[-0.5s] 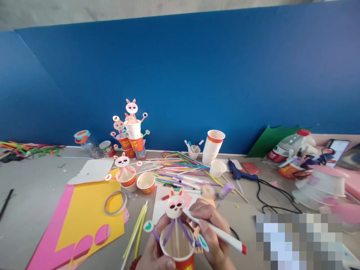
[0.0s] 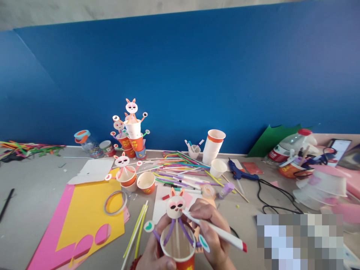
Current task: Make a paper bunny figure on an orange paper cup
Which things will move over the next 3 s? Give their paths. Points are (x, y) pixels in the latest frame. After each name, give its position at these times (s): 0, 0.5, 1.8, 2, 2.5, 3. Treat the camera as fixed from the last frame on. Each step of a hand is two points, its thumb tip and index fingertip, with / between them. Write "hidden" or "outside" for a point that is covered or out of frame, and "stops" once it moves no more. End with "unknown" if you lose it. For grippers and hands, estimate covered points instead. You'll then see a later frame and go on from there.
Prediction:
white marker with red end: (216, 230) (215, 229) (221, 208) (215, 226) (213, 235) (212, 235)
right hand: (203, 220)/(192, 219) (203, 221)/(192, 218) (213, 205)/(209, 200) (204, 222)/(197, 220) (201, 227)/(193, 228) (198, 226)/(191, 226)

